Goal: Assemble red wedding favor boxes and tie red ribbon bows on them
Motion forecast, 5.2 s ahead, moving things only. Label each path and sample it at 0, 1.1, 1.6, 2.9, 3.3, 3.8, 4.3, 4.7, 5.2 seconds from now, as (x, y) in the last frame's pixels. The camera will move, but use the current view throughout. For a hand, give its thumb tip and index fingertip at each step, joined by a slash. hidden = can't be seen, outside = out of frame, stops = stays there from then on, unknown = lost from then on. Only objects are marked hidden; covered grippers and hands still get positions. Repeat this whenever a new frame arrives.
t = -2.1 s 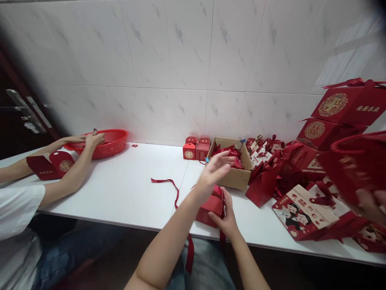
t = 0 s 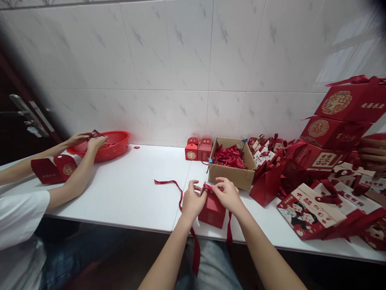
small red box with cord handle: hidden hidden hidden (274, 214) (274, 214) (266, 213) (197, 155) (196, 167) (196, 167)
left hand: (207, 189)/(200, 183) (205, 188)/(199, 183) (205, 187)/(199, 183) (202, 181)/(200, 188) (178, 180)/(178, 185) (176, 196)/(175, 201) (174, 202)/(172, 197) (172, 201)/(171, 197) (204, 202)/(204, 191)
right hand: (213, 186)/(211, 193) (214, 184)/(212, 191) (213, 184)/(212, 191) (210, 183)/(210, 183) (268, 222)/(294, 211) (264, 221)/(283, 208) (199, 164)/(204, 143) (210, 184)/(210, 181) (220, 237)/(226, 226)

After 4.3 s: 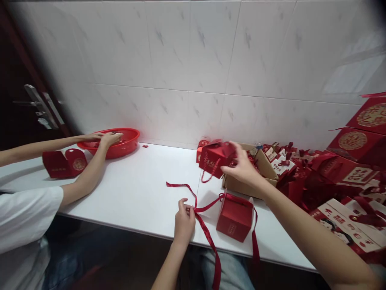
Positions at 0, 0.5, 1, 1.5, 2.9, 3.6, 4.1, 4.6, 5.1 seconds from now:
red favor box with ribbon: (235, 218) (235, 218) (235, 216) (241, 216) (267, 232) (269, 238) (267, 237) stops
small red box with cord handle: (217, 158) (211, 170) stops
left hand: (192, 206)/(189, 201) (189, 205)/(188, 200) (227, 209)/(223, 196) (232, 211)/(233, 198) (233, 163)/(220, 179) (247, 154)/(233, 161) (256, 148)/(239, 155) (270, 150)/(251, 156) (275, 155)/(263, 158)
right hand: (224, 168)/(229, 145) (245, 191)/(242, 187) (246, 249)/(245, 236) unknown

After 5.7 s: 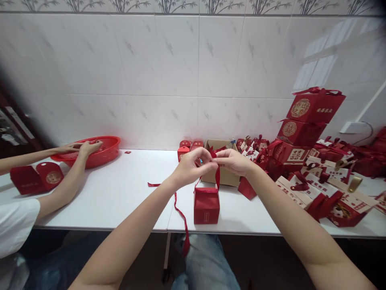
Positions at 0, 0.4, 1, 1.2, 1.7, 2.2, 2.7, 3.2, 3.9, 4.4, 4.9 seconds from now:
left hand: (213, 161)/(211, 160) (215, 156)/(215, 163) (185, 184)/(182, 191) (184, 197)/(182, 204) (172, 206)/(173, 212) (166, 203)/(168, 206) (201, 197)/(204, 191) (208, 204)/(212, 195) (203, 189)/(206, 184) (200, 193)/(192, 204) (208, 176)/(210, 171)
right hand: (212, 162)/(211, 164) (216, 160)/(211, 164) (239, 189)/(242, 192) (240, 204)/(244, 209) (250, 208)/(255, 214) (256, 207)/(259, 215) (220, 193)/(220, 194) (219, 187)/(215, 186) (207, 192)/(207, 196) (208, 189)/(206, 188) (207, 194)/(208, 201)

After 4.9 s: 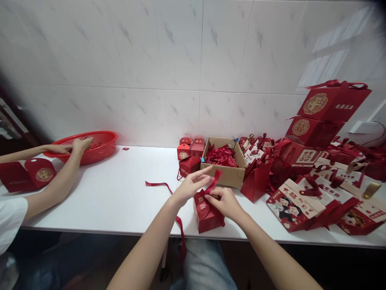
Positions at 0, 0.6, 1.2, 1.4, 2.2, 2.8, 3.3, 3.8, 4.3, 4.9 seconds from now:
red favor box with ribbon: (208, 212) (208, 214) (208, 214) (208, 214) (204, 218) stops
left hand: (210, 179)/(212, 172) (207, 193)/(204, 193) (206, 195)/(206, 193) (205, 194)/(206, 192) (203, 201)/(205, 202) (199, 202)/(203, 202) (198, 200)/(201, 199) (200, 201)/(203, 201) (203, 197)/(201, 202) (204, 192)/(200, 199)
right hand: (208, 197)/(209, 206) (208, 195)/(211, 191) (208, 197)/(205, 198) (208, 196)/(207, 198) (210, 201)/(206, 202) (214, 197)/(215, 199) (212, 199)/(208, 191) (212, 204)/(208, 200) (213, 203)/(205, 204) (215, 206)/(209, 200)

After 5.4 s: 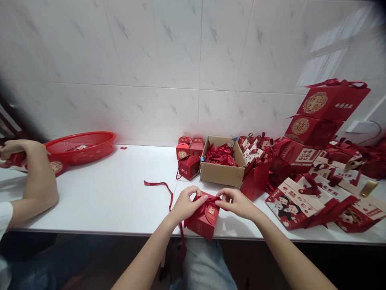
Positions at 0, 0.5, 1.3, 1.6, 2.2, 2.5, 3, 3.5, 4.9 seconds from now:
left hand: (207, 195)/(199, 200) (206, 202)/(206, 200) (210, 197)/(208, 200) (209, 195)/(206, 201) (209, 200)/(203, 208) (209, 198)/(208, 205) (211, 201)/(205, 210) (211, 202)/(205, 209) (202, 190)/(205, 199)
right hand: (216, 202)/(217, 202) (215, 202)/(219, 200) (220, 197)/(216, 197) (217, 196)/(218, 198) (222, 195)/(222, 197) (220, 197)/(217, 197) (221, 194)/(224, 189) (224, 195)/(226, 193) (207, 204)/(208, 206)

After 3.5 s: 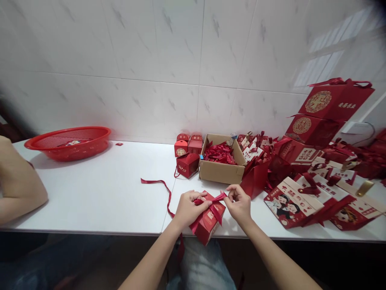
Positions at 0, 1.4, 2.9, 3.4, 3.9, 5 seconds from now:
red favor box with ribbon: (207, 220) (206, 219) (227, 197) outside (353, 64) (359, 63)
left hand: (211, 201)/(205, 209) (202, 189)/(205, 198) (194, 211)/(191, 198) (194, 211)/(189, 199) unknown
right hand: (224, 194)/(226, 193) (207, 204)/(208, 206) (231, 209)/(246, 188) (363, 51)/outside (331, 82)/outside (330, 80)/outside

